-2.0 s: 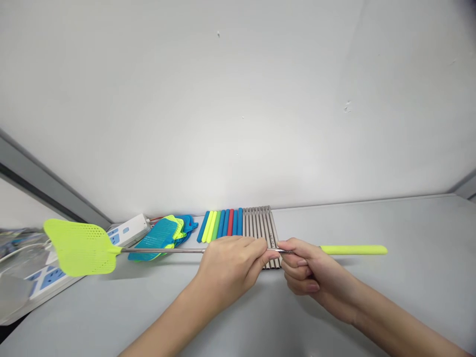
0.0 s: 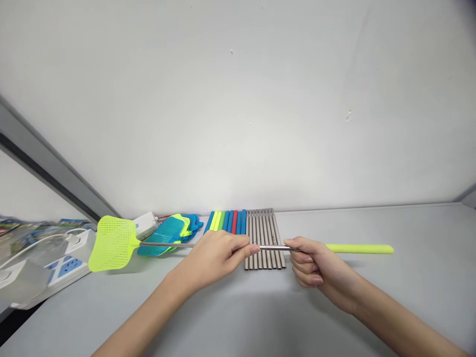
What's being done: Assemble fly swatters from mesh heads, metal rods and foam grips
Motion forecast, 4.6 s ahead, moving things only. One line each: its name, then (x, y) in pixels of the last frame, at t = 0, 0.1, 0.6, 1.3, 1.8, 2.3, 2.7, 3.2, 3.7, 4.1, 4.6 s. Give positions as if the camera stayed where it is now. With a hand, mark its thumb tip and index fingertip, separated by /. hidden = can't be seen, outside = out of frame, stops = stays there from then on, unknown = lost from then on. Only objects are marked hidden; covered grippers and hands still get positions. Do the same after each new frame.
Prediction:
neon yellow telescopic fly swatter: (237, 247) (237, 246) (236, 247) (222, 254) (226, 270) (228, 294) (224, 298) (227, 298) (228, 297) (234, 292) (236, 293)
left hand: (257, 248)/(237, 262) (256, 248)/(237, 263) (260, 250)/(240, 262) (272, 256)/(259, 266) (278, 279)/(268, 283) (276, 296)/(268, 301) (279, 296)/(269, 301) (279, 298)/(270, 303) (278, 298)/(274, 298) (270, 297)/(282, 287) (273, 296)/(280, 290)
right hand: (289, 242)/(311, 258) (290, 242)/(312, 258) (287, 239)/(309, 262) (283, 241)/(304, 273) (288, 262)/(308, 289) (289, 274)/(304, 307) (290, 274)/(304, 305) (292, 275)/(305, 303) (293, 277)/(304, 310) (292, 278)/(300, 313) (293, 282)/(302, 322)

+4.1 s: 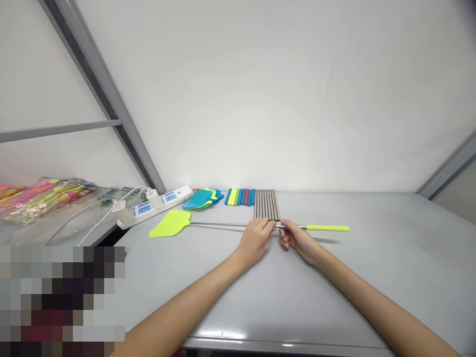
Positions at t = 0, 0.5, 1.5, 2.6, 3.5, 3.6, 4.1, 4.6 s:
neon yellow telescopic fly swatter: (249, 226) (251, 226) (245, 220) (251, 219) (240, 214) (238, 214) (237, 216) (230, 230)
left hand: (269, 230)/(277, 228) (271, 229)/(276, 229) (270, 226)/(265, 226) (269, 222)/(261, 224) (264, 219)/(254, 221) (262, 219)/(253, 221) (266, 219)/(260, 222) (298, 259)/(298, 261)
right hand: (283, 219)/(285, 235) (283, 221)/(286, 238) (281, 222)/(285, 241) (288, 217)/(296, 238) (293, 216)/(301, 239) (291, 217)/(298, 240) (288, 218)/(293, 235) (287, 223)/(292, 238)

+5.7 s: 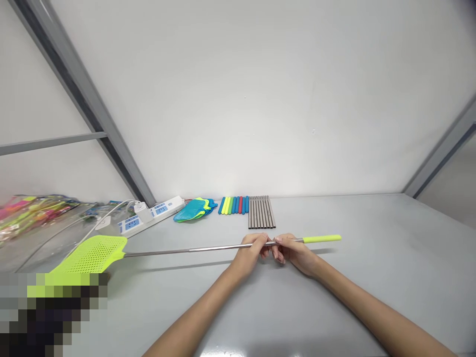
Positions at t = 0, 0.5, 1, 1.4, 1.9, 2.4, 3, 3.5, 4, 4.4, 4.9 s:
neon yellow telescopic fly swatter: (217, 248) (212, 248) (213, 245) (211, 246) (210, 247) (211, 249) (208, 232) (209, 228) (208, 226) (212, 228) (202, 232)
left hand: (267, 234)/(278, 255) (265, 237)/(271, 256) (264, 239)/(271, 256) (263, 238)/(270, 250) (264, 238)/(270, 252) (271, 233)/(279, 257) (259, 231)/(256, 239) (254, 228)/(246, 233) (244, 226)/(239, 230) (250, 226)/(242, 236) (265, 230)/(261, 246)
right hand: (276, 238)/(278, 259) (274, 236)/(276, 261) (272, 237)/(276, 262) (272, 237)/(275, 261) (273, 236)/(274, 261) (275, 234)/(281, 257) (273, 231)/(287, 243) (277, 228)/(293, 238) (282, 226)/(298, 235) (285, 227)/(300, 241) (276, 232)/(288, 251)

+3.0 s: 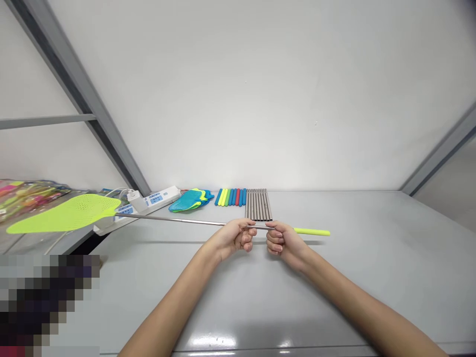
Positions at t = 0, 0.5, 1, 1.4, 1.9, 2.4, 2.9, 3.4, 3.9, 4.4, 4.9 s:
neon yellow telescopic fly swatter: (202, 223) (203, 219) (202, 217) (206, 219) (196, 223) (192, 222) (190, 231) (182, 234) (181, 233) (186, 224) (193, 230)
left hand: (254, 223)/(251, 231) (249, 220)/(241, 225) (240, 218)/(234, 222) (245, 218)/(237, 227) (260, 222)/(256, 238) (263, 227)/(267, 247) (269, 229)/(270, 248) (263, 229)/(265, 246) (265, 225)/(256, 239) (256, 217)/(245, 232) (260, 224)/(250, 238)
right hand: (269, 224)/(282, 236) (273, 221)/(288, 231) (278, 219)/(294, 228) (280, 220)/(295, 234) (272, 224)/(283, 243) (269, 227)/(271, 248) (273, 224)/(278, 249) (270, 224)/(282, 242) (273, 223)/(288, 234) (280, 217)/(295, 227) (281, 216)/(296, 232)

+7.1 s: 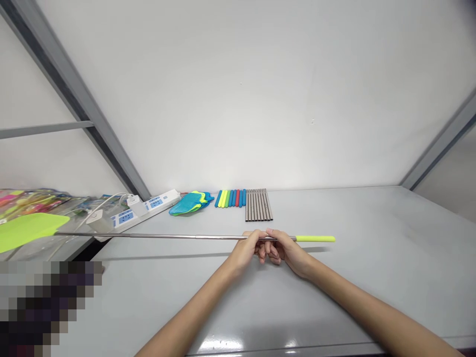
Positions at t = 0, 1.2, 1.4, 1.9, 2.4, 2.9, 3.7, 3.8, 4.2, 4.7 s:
neon yellow telescopic fly swatter: (189, 237) (189, 229) (187, 227) (187, 225) (190, 220) (188, 219) (200, 224) (199, 225) (195, 222) (192, 226)
left hand: (266, 233)/(272, 255) (259, 223)/(256, 246) (258, 223)/(251, 241) (253, 221)/(245, 231) (241, 218)/(240, 223) (233, 218)/(234, 216) (248, 215)/(237, 233) (250, 217)/(239, 234) (254, 216)/(244, 236) (257, 218)/(252, 243)
right hand: (270, 229)/(268, 255) (270, 225)/(284, 244) (271, 223)/(285, 241) (277, 219)/(295, 232) (283, 217)/(300, 229) (290, 214)/(306, 226) (296, 212)/(309, 229) (295, 213)/(307, 230) (285, 220)/(291, 240) (281, 219)/(282, 245)

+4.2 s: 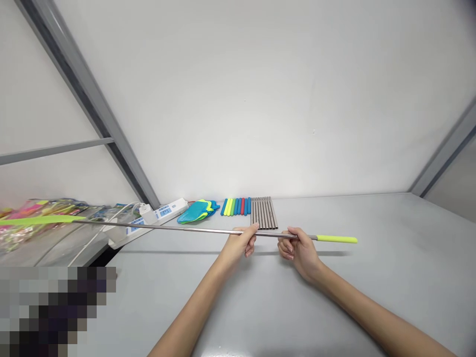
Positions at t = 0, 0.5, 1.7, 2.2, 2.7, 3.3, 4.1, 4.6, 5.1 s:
neon yellow telescopic fly swatter: (204, 230) (201, 234) (222, 231) (218, 243) (250, 226) (256, 235) (289, 233) stops
left hand: (259, 224)/(250, 244) (263, 227)/(257, 251) (263, 226)/(267, 230) (274, 236)/(274, 233) (233, 217)/(239, 222) (260, 226)/(265, 233) (243, 224)/(258, 232) (255, 229)/(272, 240) (249, 226)/(266, 233)
right hand: (290, 228)/(296, 249) (286, 228)/(287, 253) (296, 222)/(295, 240) (280, 230)/(270, 235) (299, 216)/(297, 218) (281, 229)/(276, 236) (288, 224)/(280, 231) (282, 231)/(277, 237) (283, 231)/(274, 228)

